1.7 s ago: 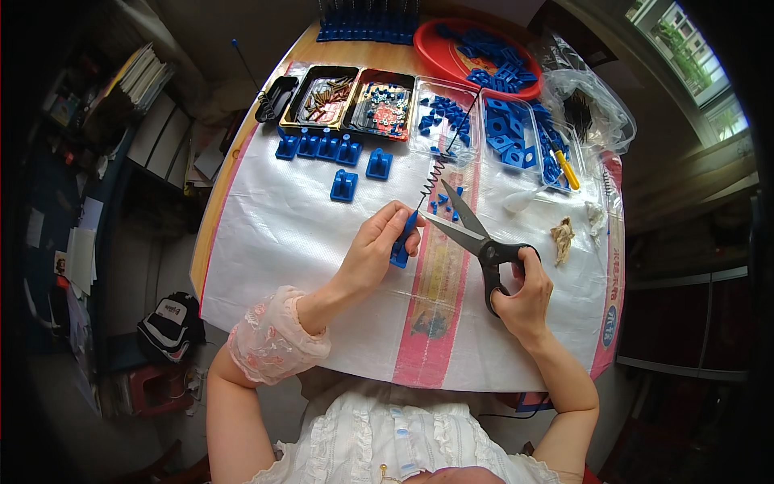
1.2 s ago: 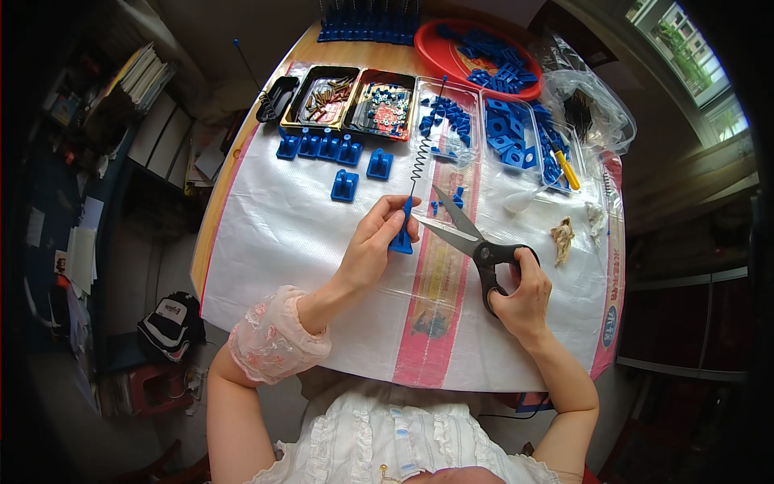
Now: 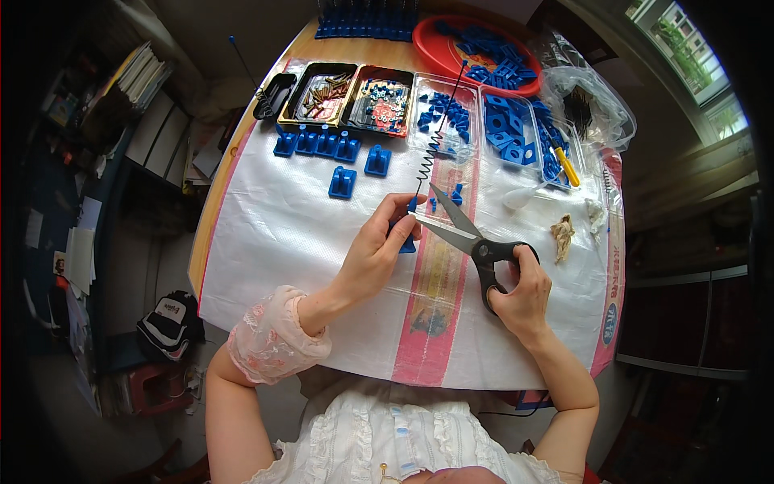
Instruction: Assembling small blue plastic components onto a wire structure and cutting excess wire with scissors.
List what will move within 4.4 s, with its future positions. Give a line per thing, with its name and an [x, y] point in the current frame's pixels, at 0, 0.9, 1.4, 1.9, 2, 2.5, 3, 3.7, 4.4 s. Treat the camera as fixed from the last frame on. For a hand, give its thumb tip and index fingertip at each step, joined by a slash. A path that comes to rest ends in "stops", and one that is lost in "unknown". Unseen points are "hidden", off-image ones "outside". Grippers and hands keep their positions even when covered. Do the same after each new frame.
left hand: [412, 219]/[423, 200] [412, 218]/[422, 203] [412, 218]/[422, 204] [414, 218]/[425, 206] [414, 218]/[424, 208] [414, 218]/[423, 210] [405, 205]/[421, 221] [408, 210]/[418, 216] [405, 208]/[414, 218]

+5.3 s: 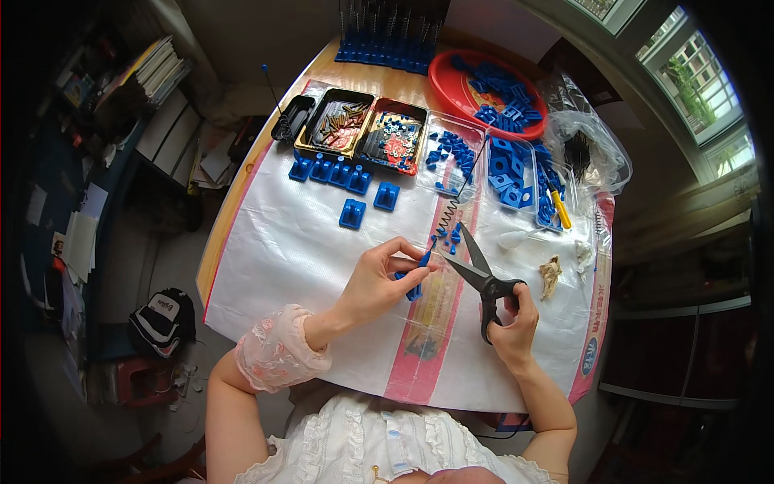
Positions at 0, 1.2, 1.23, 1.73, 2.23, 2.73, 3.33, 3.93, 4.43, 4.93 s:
black-handled scissors: [491, 287] [488, 285] [487, 285] [478, 285] stops
coiled wire antenna with blue base: [440, 230] [428, 222] [427, 221] [424, 217] [428, 222] stops
left hand: [427, 271]/[423, 262] [412, 247]/[429, 243] [413, 247]/[429, 243] [412, 247]/[424, 238] [419, 255]/[427, 247] [419, 257]/[427, 247] unknown

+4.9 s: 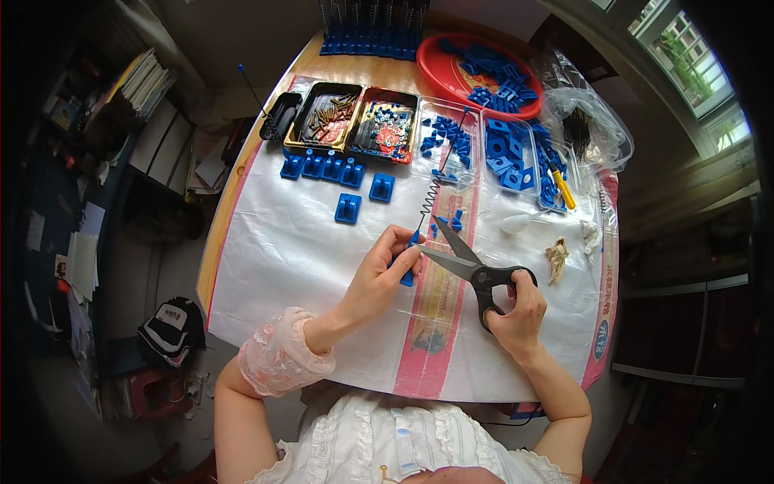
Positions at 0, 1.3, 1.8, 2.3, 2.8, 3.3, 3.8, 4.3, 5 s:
left hand: [417, 249]/[422, 242] [416, 249]/[423, 239] [416, 249]/[422, 240] [415, 247]/[421, 243] [416, 247]/[422, 245] [415, 247]/[423, 244] [416, 248]/[421, 246] [412, 239]/[414, 249] [404, 237]/[417, 233]

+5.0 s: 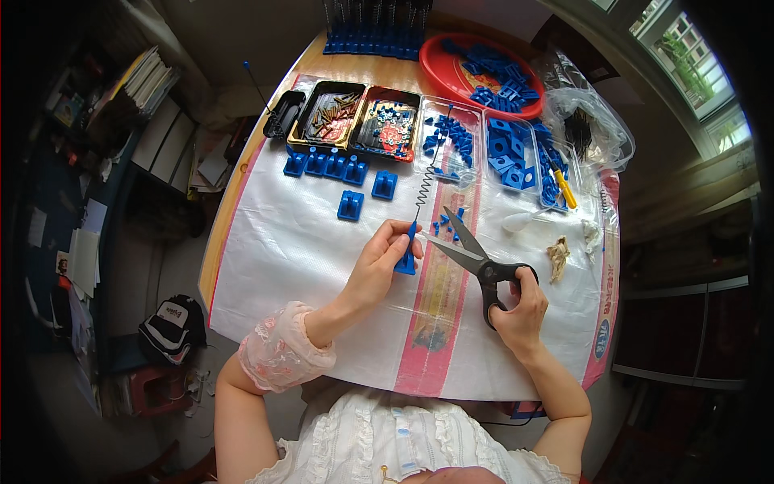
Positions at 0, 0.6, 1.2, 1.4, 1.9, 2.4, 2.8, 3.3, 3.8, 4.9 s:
left hand: [406, 234]/[419, 230] [413, 243]/[422, 234] [419, 244]/[427, 238] [419, 245]/[428, 236] [420, 246]/[428, 238] [428, 251]/[428, 236] [418, 245]/[424, 233] [419, 246]/[426, 236] [419, 244]/[425, 238] [424, 247]/[428, 241]

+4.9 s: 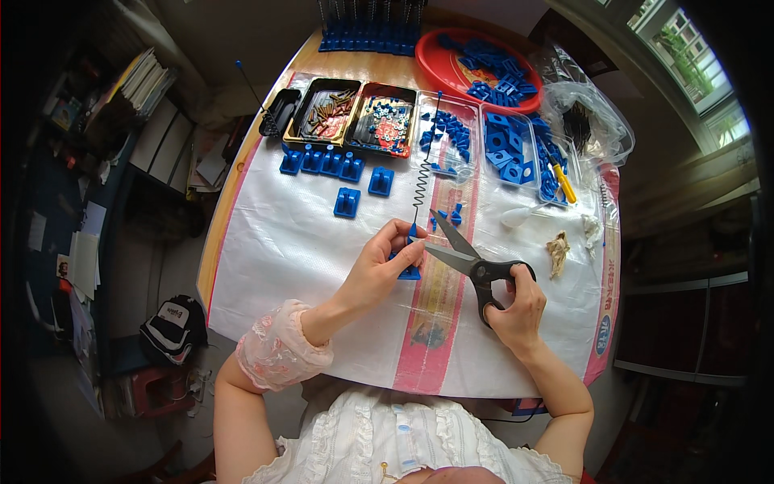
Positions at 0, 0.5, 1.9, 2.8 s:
black-handled scissors: [480, 270] [480, 270] [508, 264] [625, 272]
coiled wire antenna with blue base: [417, 206] [419, 209] [420, 211] [388, 210]
left hand: [422, 243]/[425, 237] [421, 246]/[424, 241] [401, 222]/[415, 238] [396, 261]/[405, 246]
right hand: [493, 297]/[509, 277] [494, 297]/[512, 276] [510, 292]/[531, 273] [622, 297]/[630, 296]

